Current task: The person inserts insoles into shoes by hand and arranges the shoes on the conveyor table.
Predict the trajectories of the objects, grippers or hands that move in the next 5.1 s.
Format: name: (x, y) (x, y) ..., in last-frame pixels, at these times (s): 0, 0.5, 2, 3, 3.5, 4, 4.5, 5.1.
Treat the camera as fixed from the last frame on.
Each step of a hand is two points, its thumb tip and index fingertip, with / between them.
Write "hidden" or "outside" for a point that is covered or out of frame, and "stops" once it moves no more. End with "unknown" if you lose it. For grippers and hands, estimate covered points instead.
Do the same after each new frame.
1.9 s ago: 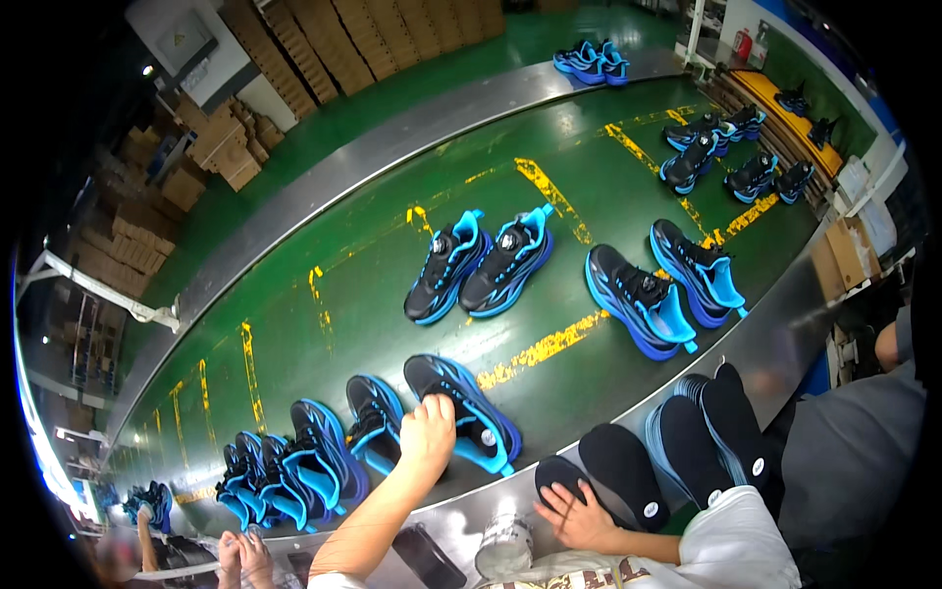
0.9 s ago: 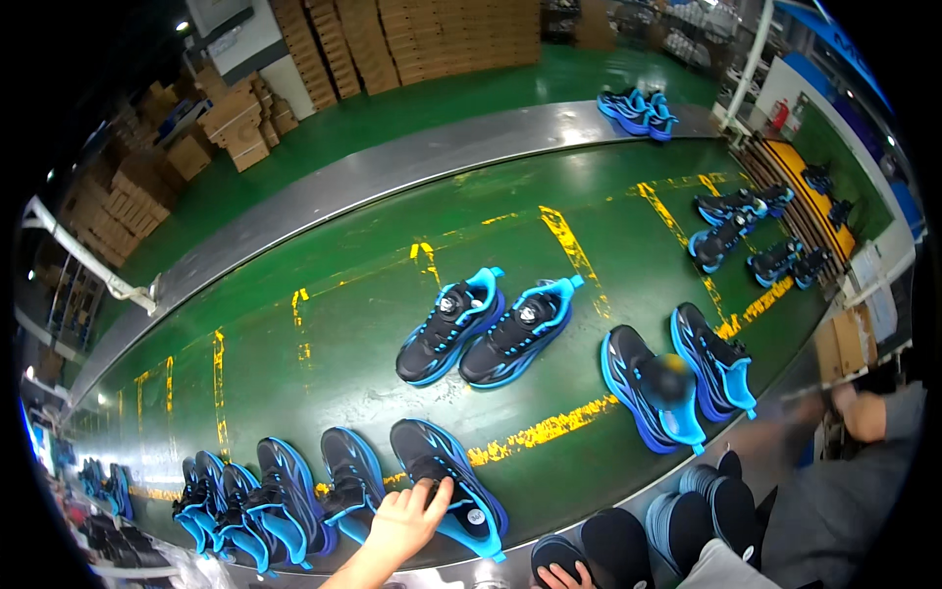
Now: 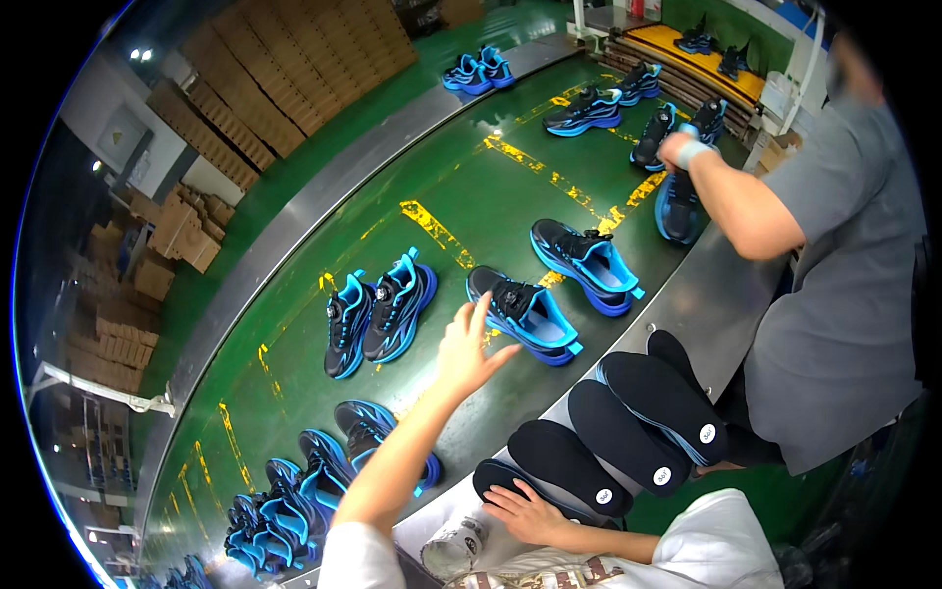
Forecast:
black and blue sneaker: (523, 314) (479, 340) (452, 378) (457, 384) (456, 383) (446, 386) (444, 383) (436, 382)
black and blue sneaker: (584, 265) (584, 265) (584, 265) (584, 265) (584, 265) (584, 265) (585, 262) (500, 335)
black insole with blue underside: (515, 490) (526, 488) (460, 382) (476, 378) (453, 391) (435, 391) stops
left hand: (512, 348)/(486, 296) (429, 305)/(427, 312) (438, 360)/(430, 356) (435, 363)/(423, 358) (460, 377)/(439, 365) (437, 385)/(427, 382) (430, 373)/(423, 370) (353, 391)/(356, 400)
right hand: (505, 522)/(490, 504) (547, 528)/(550, 499) (494, 406)/(500, 396) (498, 396)/(501, 390) (502, 423)/(522, 415) (507, 423)/(510, 413) (607, 288)/(614, 270) (573, 398)/(574, 364)

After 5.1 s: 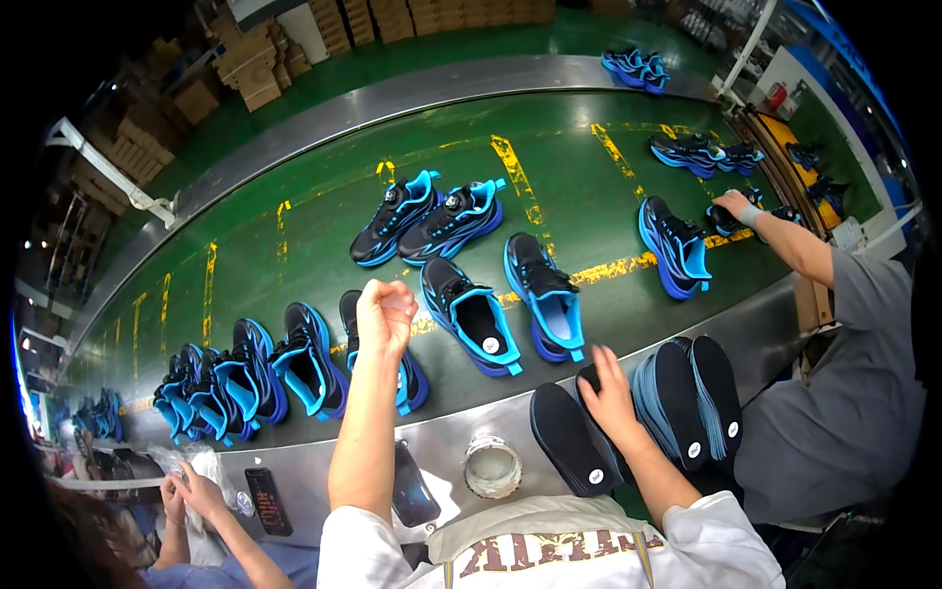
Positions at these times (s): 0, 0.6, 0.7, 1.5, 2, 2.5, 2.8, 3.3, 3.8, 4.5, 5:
black insole with blue underside: (601, 412) (625, 413) (646, 385) (555, 303) (558, 306) (565, 305) (560, 305) (559, 309) (564, 307) (560, 305) (571, 309)
left hand: (391, 281)/(391, 291) (554, 294)/(546, 264) (555, 285)/(544, 267) (541, 266)/(533, 289) (540, 270)/(532, 294) (556, 269)/(534, 253) (550, 270)/(545, 276) (549, 272)/(544, 279) (551, 271)/(546, 272) (547, 275)/(535, 273) (556, 286)/(553, 264)
right hand: (581, 383)/(595, 353) (644, 446)/(651, 430) (659, 423)/(656, 419) (571, 326)/(570, 325) (571, 335)/(571, 333) (572, 338)/(583, 327) (574, 334)/(574, 330) (560, 329)/(558, 325) (556, 326)/(547, 316) (560, 338)/(550, 328) (568, 349)/(569, 337)

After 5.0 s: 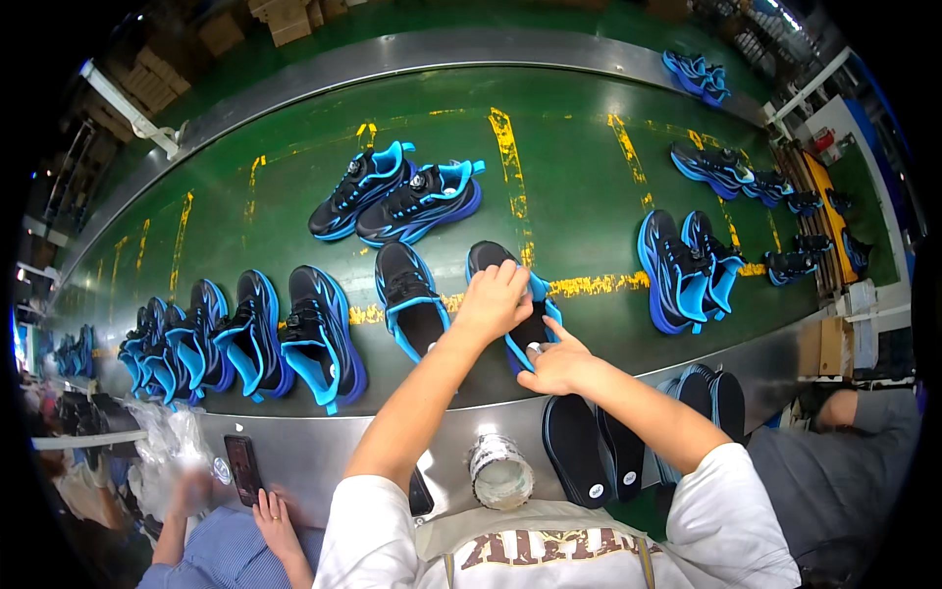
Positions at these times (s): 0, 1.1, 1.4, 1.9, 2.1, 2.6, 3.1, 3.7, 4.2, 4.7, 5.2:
black and blue sneaker: (670, 271) (670, 271) (638, 269) (598, 292) (586, 290) (588, 294) (583, 290) stops
black insole with blue underside: (575, 449) (575, 449) (575, 449) (575, 449) (590, 430) (653, 330) (587, 294) (593, 298) (589, 298) (592, 295) (598, 285)
left hand: (523, 296)/(523, 272) (507, 446)/(497, 437) (542, 483)/(549, 467) (574, 393)/(573, 385) (599, 299)/(596, 258) (592, 260)/(567, 255) (581, 264)/(562, 267) (586, 267)/(570, 274) (588, 270)/(577, 279) (597, 275)/(585, 259) (581, 271)/(575, 250)
right hand: (522, 371)/(530, 353) (667, 307)/(686, 286) (634, 310)/(639, 306) (587, 461)/(611, 442) (594, 479)/(615, 464) (673, 372)/(677, 369) (591, 314)/(590, 309) (593, 321)/(592, 322) (590, 327)/(588, 323) (559, 312)/(548, 290) (577, 320)/(572, 309)

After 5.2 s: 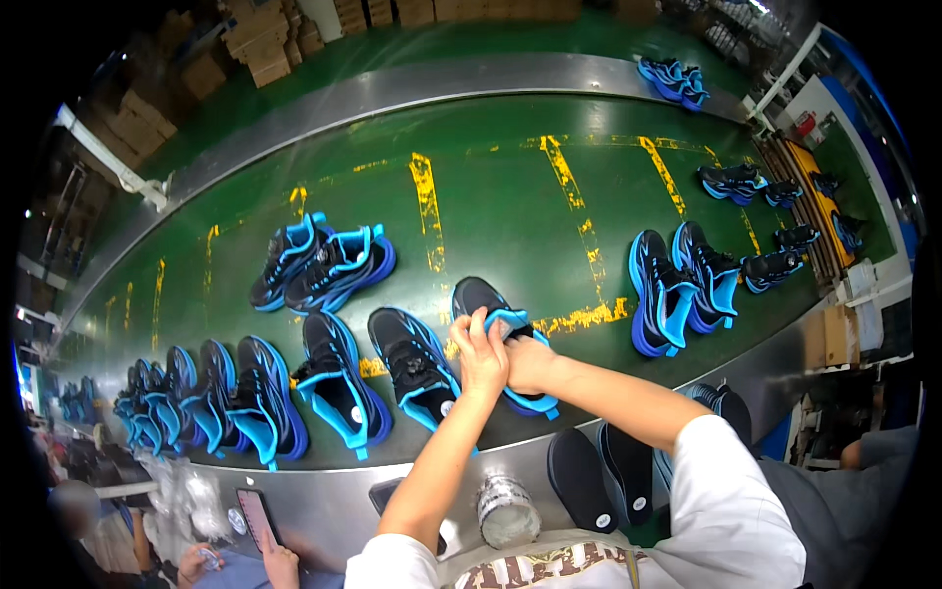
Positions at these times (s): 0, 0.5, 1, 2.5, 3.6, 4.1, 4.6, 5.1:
black and blue sneaker: (659, 292) (659, 292) (659, 292) (576, 334) (571, 333) (571, 331) (571, 330) (590, 340)
black insole with blue underside: (521, 339) (519, 362) stops
black insole with blue underside: hidden (635, 453) (635, 453) (683, 417) (600, 339) (594, 339) (626, 349) (659, 351)
left hand: (498, 326)/(485, 306) (513, 346)/(502, 318) (492, 338)/(482, 326) (584, 301)/(569, 287) (578, 310)/(567, 314) (574, 310)/(561, 312) (580, 318)/(578, 301) (602, 358)/(607, 344)
right hand: (506, 374)/(505, 360) (545, 419)/(549, 409) (623, 370)/(643, 341) (678, 415)/(675, 416) (588, 359)/(587, 355) (585, 367)/(579, 356) (593, 394)/(600, 390) (626, 423)/(628, 413)

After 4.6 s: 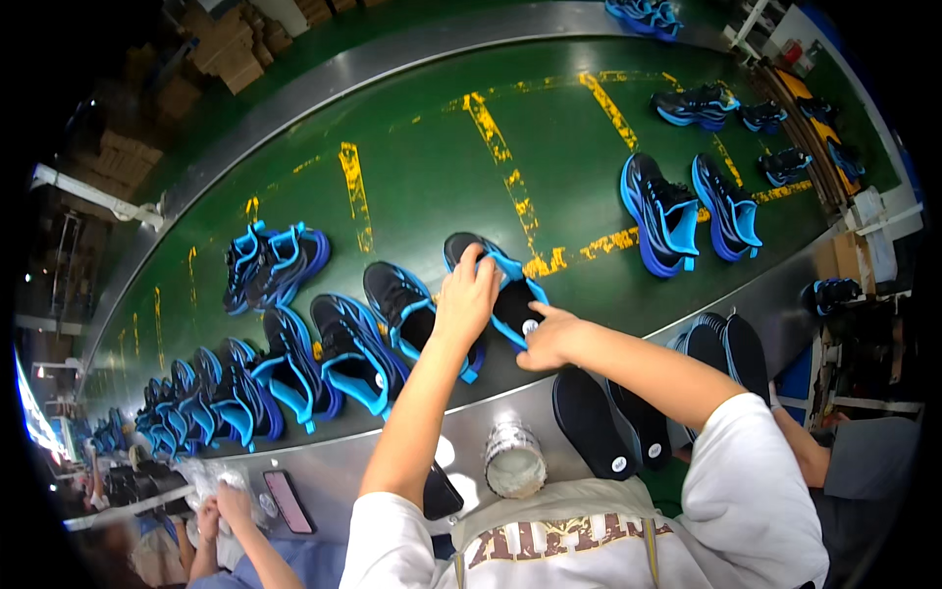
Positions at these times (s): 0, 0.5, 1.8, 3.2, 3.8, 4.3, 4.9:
black and blue sneaker: (658, 214) (658, 214) (552, 264) (570, 276) (567, 274) stops
black insole with blue underside: (592, 423) (592, 423) (607, 404) (589, 278) (579, 280) (587, 269) (580, 269)
left hand: (497, 279)/(490, 262) (519, 319)/(518, 303) (585, 270)/(557, 226) (573, 247)/(553, 237) (569, 246)/(562, 259) (580, 249)/(561, 236) (566, 248)/(549, 239)
right hand: (523, 356)/(541, 351) (566, 386)/(565, 375) (609, 451)/(627, 429) (600, 309)/(604, 306) (585, 303)/(583, 299) (575, 304)/(560, 283) (568, 302)/(560, 292)

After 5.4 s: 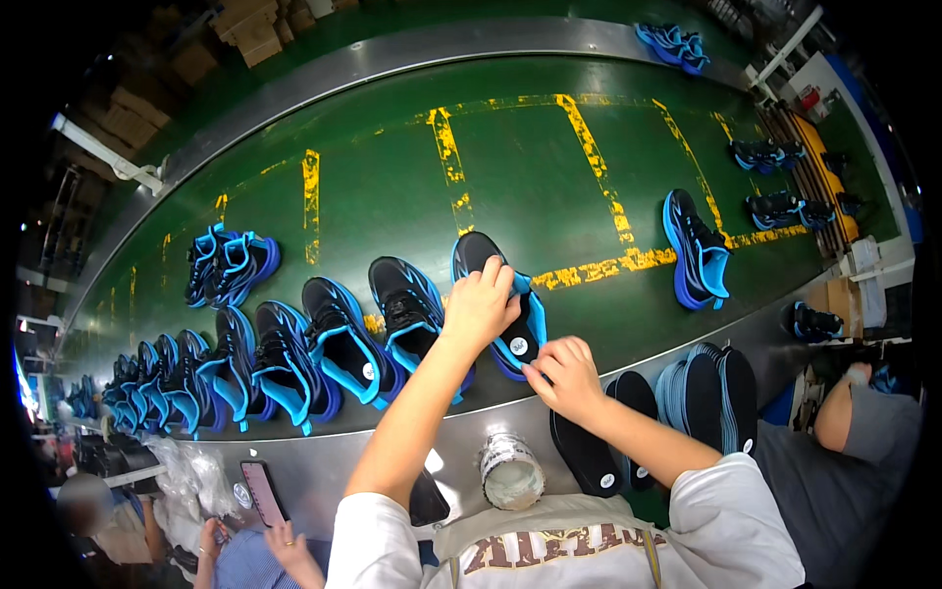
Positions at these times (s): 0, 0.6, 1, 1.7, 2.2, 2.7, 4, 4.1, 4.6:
black and blue sneaker: (696, 249) (696, 249) (705, 255) (591, 290) (589, 284) stops
black insole with blue underside: hidden hidden (645, 422) (644, 402) (683, 371) (587, 288) (576, 299) (577, 297) (589, 300)
left hand: (512, 295)/(506, 277) (486, 301)/(479, 285) (490, 298)/(485, 292) (542, 265)/(523, 256) (599, 265)/(583, 252) (591, 249)/(574, 266) (581, 257)/(575, 274) (581, 257)/(575, 274) (585, 280)/(577, 258)
right hand: (529, 372)/(538, 368) (584, 351)/(590, 333) (694, 293)/(700, 285) (640, 436)/(664, 407) (689, 390)/(690, 380) (595, 306)/(595, 301) (588, 326)/(590, 321) (591, 324)/(593, 320) (600, 344)/(608, 341)

